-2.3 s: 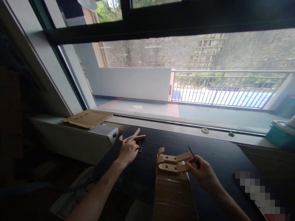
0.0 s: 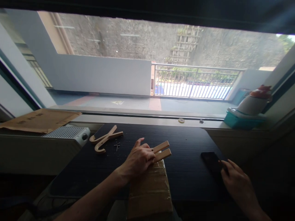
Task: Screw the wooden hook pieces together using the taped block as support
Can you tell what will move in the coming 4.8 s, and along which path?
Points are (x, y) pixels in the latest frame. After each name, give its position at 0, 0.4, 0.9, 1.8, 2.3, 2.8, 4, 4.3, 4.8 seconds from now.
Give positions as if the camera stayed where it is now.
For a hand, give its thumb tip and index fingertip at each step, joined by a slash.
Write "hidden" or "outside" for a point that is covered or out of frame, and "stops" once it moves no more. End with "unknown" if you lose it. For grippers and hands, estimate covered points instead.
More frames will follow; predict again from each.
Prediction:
black screwdriver: (224, 167) (245, 161) (173, 155) (165, 153) (165, 154) (165, 155) (176, 151) (167, 154) (158, 151)
wooden hook piece with two holes: (159, 157) (159, 157) (159, 156) (150, 153) (153, 153) (155, 153) (159, 156) (156, 158) (155, 158)
left hand: (154, 159)/(155, 163) (154, 159)/(156, 162) (153, 158)/(156, 162) (140, 146)/(144, 142) unknown
right hand: (221, 168)/(219, 162) (230, 157)/(226, 153) (168, 155)/(168, 149) (161, 151)/(162, 153) unknown

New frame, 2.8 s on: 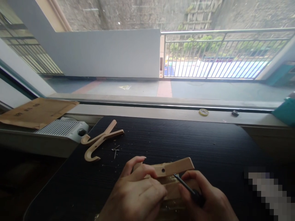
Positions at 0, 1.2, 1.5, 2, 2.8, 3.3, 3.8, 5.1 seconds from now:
black screwdriver: (190, 190) (222, 204) outside (183, 215) (175, 202) (171, 208) (167, 206) (169, 207)
wooden hook piece with two holes: (171, 191) (178, 197) (174, 202) (172, 203) (175, 204) stops
left hand: (158, 190)/(165, 200) (164, 201)/(174, 185) (165, 201)/(174, 185) (163, 202)/(173, 187) (163, 200)/(172, 185) (163, 202)/(171, 193) (165, 200)/(167, 196) (166, 200)/(171, 195)
right hand: (182, 186)/(182, 182) outside/(212, 193) outside outside outside/(174, 199) (172, 219)/(188, 206) (173, 217)/(175, 209) (173, 216)/(179, 201)

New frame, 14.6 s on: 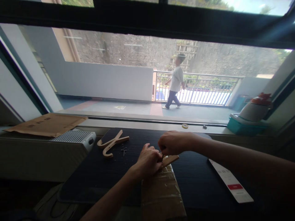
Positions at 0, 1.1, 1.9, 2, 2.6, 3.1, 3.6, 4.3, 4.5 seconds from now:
right hand: (165, 154)/(164, 154) (166, 153)/(166, 152) (166, 154)/(165, 151) (166, 154)/(164, 153) (169, 152)/(164, 152) (167, 152)/(162, 152) (167, 154)/(164, 151) (170, 151)/(164, 151) (165, 151)/(166, 150)

